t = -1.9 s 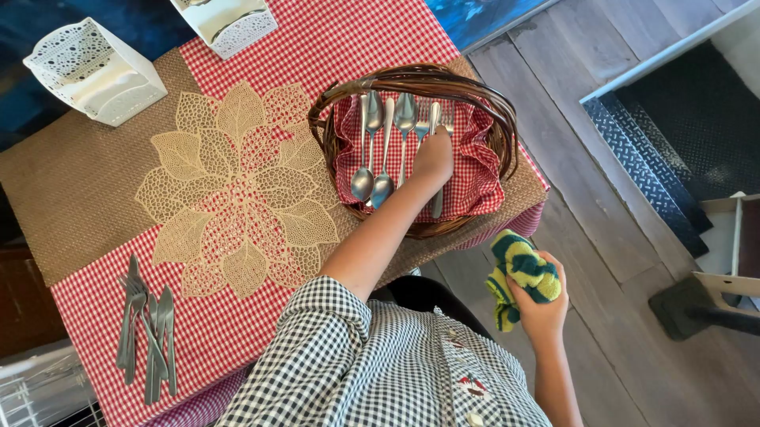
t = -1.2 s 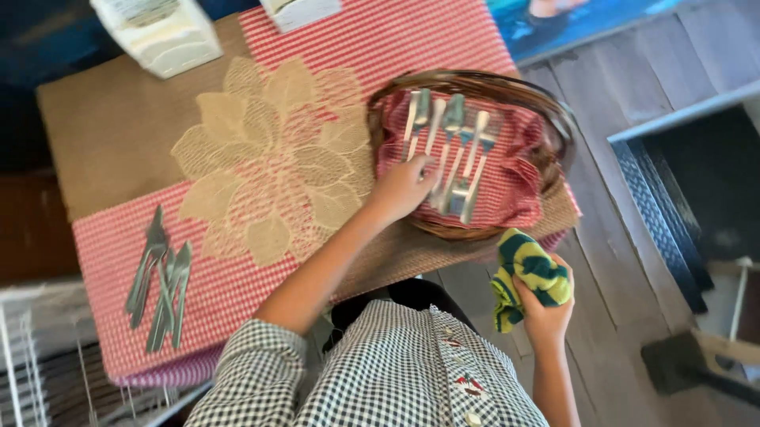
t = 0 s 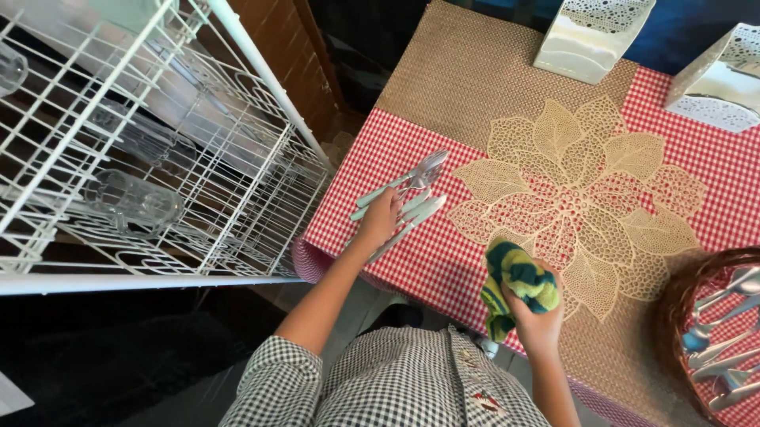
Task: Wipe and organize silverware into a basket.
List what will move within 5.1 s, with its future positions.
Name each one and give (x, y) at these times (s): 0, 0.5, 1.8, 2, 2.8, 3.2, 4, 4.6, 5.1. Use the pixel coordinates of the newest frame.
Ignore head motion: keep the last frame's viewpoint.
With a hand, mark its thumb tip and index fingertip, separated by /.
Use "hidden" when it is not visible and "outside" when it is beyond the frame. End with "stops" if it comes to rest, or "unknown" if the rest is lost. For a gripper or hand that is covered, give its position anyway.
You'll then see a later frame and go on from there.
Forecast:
green and yellow striped cloth: (518, 285) (498, 170) (525, 158) (414, 245) (583, 369) outside outside outside outside
silver fork: (398, 204) (438, 216) (400, 241) (404, 192) (645, 278) outside outside outside outside
left hand: (400, 201)/(397, 202) (420, 249)/(426, 241) (396, 232)/(416, 250) (403, 212)/(418, 203) (605, 263)/(615, 274) (739, 378)/(739, 383) outside/(757, 387) outside (750, 398)/(752, 401)
right hand: (503, 289)/(530, 265) (496, 183)/(501, 158) (504, 166)/(542, 154) (410, 277)/(424, 245) (575, 376)/(597, 346) outside outside outside outside

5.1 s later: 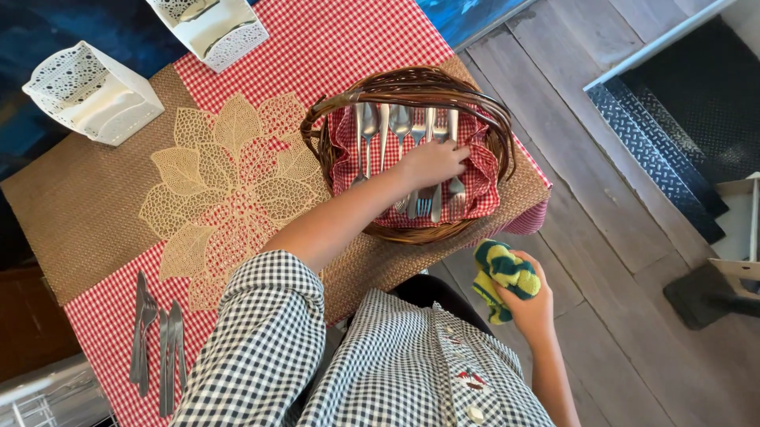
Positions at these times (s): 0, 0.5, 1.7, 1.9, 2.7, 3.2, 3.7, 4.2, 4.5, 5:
green and yellow striped cloth: (505, 278) (505, 278) (505, 277) (504, 277) (505, 273) (465, 259) (332, 279) (259, 326) (247, 328) (167, 369)
silver fork: (145, 346) (145, 346) (145, 346) (145, 346) (145, 346) (145, 346) (145, 346) (145, 346) (150, 339) (179, 328)
left hand: (444, 169)/(449, 168) (449, 168)/(460, 165) (440, 167)/(440, 137) (443, 163)/(444, 134) (445, 163)/(447, 135) (290, 202)/(287, 185) (142, 352)/(129, 344) (152, 351)/(142, 348) (152, 353)/(145, 354) (186, 362)/(188, 348)
right hand: (496, 283)/(512, 255) (494, 282)/(511, 255) (496, 282)/(513, 254) (497, 283)/(511, 254) (498, 280)/(512, 252) (459, 270)/(468, 234) (331, 287)/(327, 255) (255, 338)/(251, 302) (243, 342)/(240, 306) (197, 377)/(152, 356)

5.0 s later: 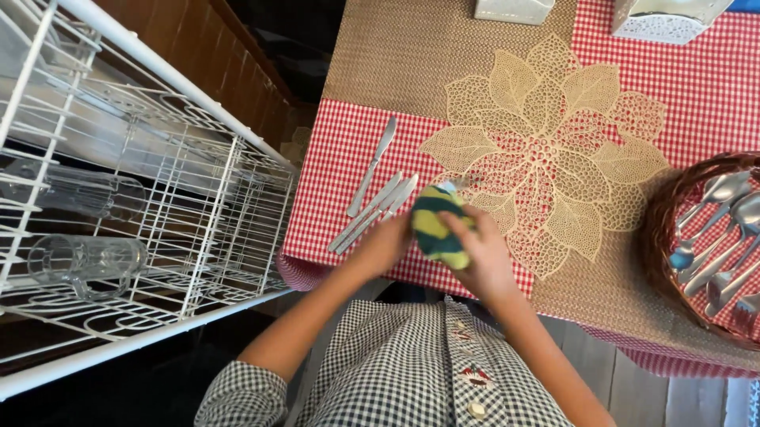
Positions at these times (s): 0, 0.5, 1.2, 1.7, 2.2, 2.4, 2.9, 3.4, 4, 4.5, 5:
green and yellow striped cloth: (441, 227) (520, 201) (532, 262) (604, 291) (748, 422) outside outside outside outside stops
silver fork: (433, 199) (491, 225) (546, 195) (630, 196) (733, 261) (709, 264) (701, 290) (750, 269) outside (759, 282) (758, 268)
left hand: (412, 228)/(417, 218) (464, 247)/(477, 249) (543, 237)/(550, 211) (617, 216)/(629, 202) (721, 262)/(706, 259) (700, 266)/(697, 262) (690, 294)/(699, 292) (740, 267)/(742, 279) outside outside/(752, 281) outside/(747, 272)
right hand: (447, 252)/(453, 210) (549, 195)/(527, 184) (506, 286)/(552, 263) (588, 316)/(621, 284) (739, 417)/outside outside outside outside outside stops

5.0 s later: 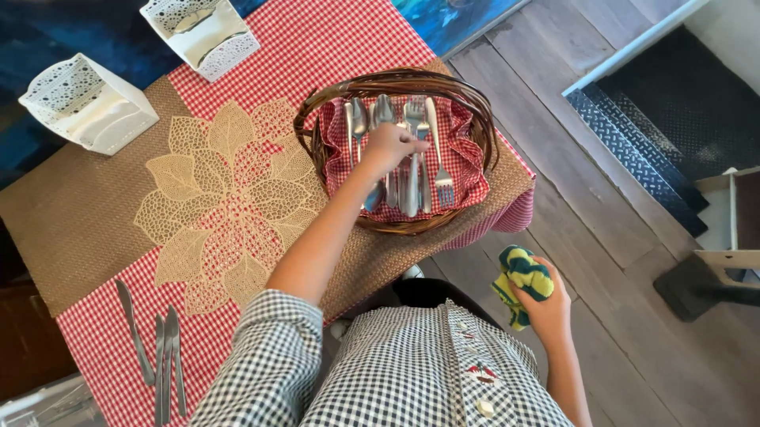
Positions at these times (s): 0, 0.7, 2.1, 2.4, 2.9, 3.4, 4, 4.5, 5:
silver fork: (413, 154) (449, 149) (437, 151) stops
left hand: (427, 146)/(418, 159) (453, 136)/(452, 149) (430, 147)/(426, 134) (387, 162)/(374, 128) (385, 159)/(372, 129) (392, 154)/(370, 128) (382, 150)/(374, 152) (380, 146)/(373, 151) (386, 144)/(385, 149)
right hand: (512, 284)/(533, 260) (516, 290)/(537, 266) (517, 286)/(533, 258) (510, 283)/(524, 254) (507, 281)/(519, 250) (505, 281)/(518, 251) (507, 284)/(519, 253) (507, 286)/(520, 255) (515, 281)/(535, 253)

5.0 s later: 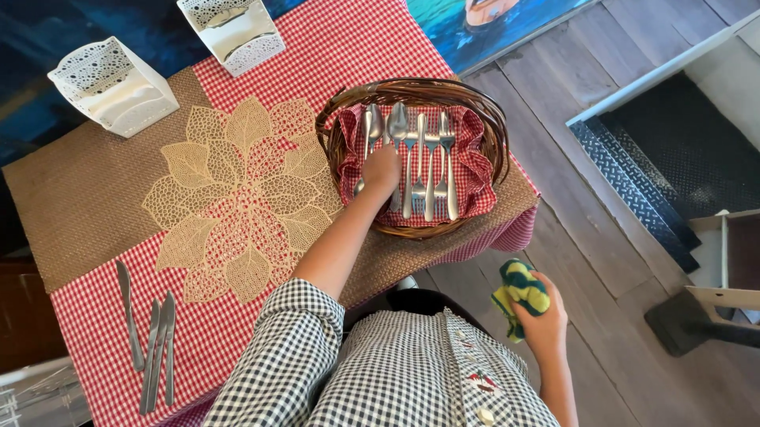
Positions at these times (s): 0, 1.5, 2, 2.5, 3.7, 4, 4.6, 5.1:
green and yellow striped cloth: (521, 295) (469, 233) (472, 238) stops
silver fork: (450, 167) (450, 167) (450, 167) (450, 167) (435, 156) (438, 156) (445, 159) (445, 156)
silver fork: (430, 170) (430, 170) (421, 162) (418, 155) stops
silver fork: (419, 164) (411, 159) (407, 152) stops
left hand: (393, 155)/(391, 160) (409, 148)/(407, 145) (415, 151)/(414, 154) (453, 157)/(438, 162) (443, 149)/(431, 146) (437, 150)/(434, 145) (455, 149)/(446, 155) (445, 159)/(445, 162)
right hand: (513, 301)/(534, 274) (459, 243)/(476, 209) (460, 245)/(478, 213) stops

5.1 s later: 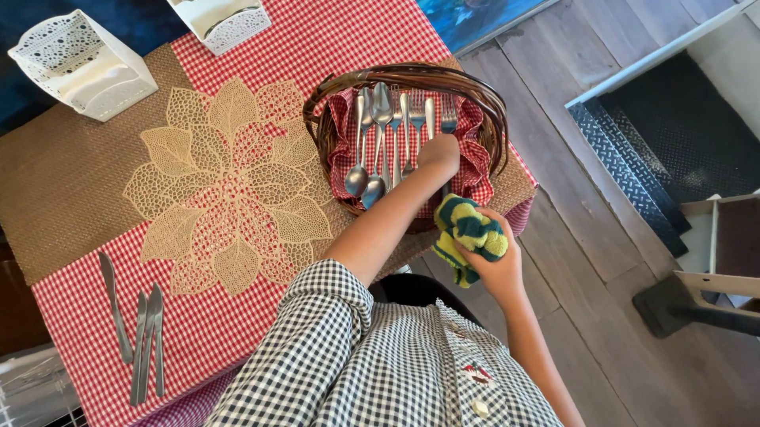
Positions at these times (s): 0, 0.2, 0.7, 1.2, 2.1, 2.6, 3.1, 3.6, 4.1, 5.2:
green and yellow striped cloth: (469, 237) (468, 238) (469, 239) (468, 238) (442, 204) (283, 242) (230, 277) (160, 363) (251, 300) (429, 285)
silver fork: (430, 145) (430, 145) (432, 146) (432, 146) (442, 157) stops
silver table knife: (138, 348) (138, 348) (138, 348) (138, 348) (138, 348) (138, 348) (144, 354) (134, 345) (228, 292) (417, 129)
left hand: (446, 150)/(445, 153) (444, 150)/(445, 154) (441, 147)/(442, 151) (445, 140)/(444, 145) (238, 215)/(256, 212) (162, 350)/(138, 349) (170, 346)/(158, 351) (182, 363)/(173, 350) (232, 310)/(243, 305) (402, 143)/(400, 132)
right hand: (457, 244)/(477, 212) (455, 244)/(475, 212) (457, 247)/(477, 215) (455, 246)/(475, 213) (436, 207)/(451, 185) (278, 247)/(279, 224) (225, 282)/(230, 260) (186, 364)/(136, 372) (261, 274)/(248, 273) (433, 302)/(425, 259)

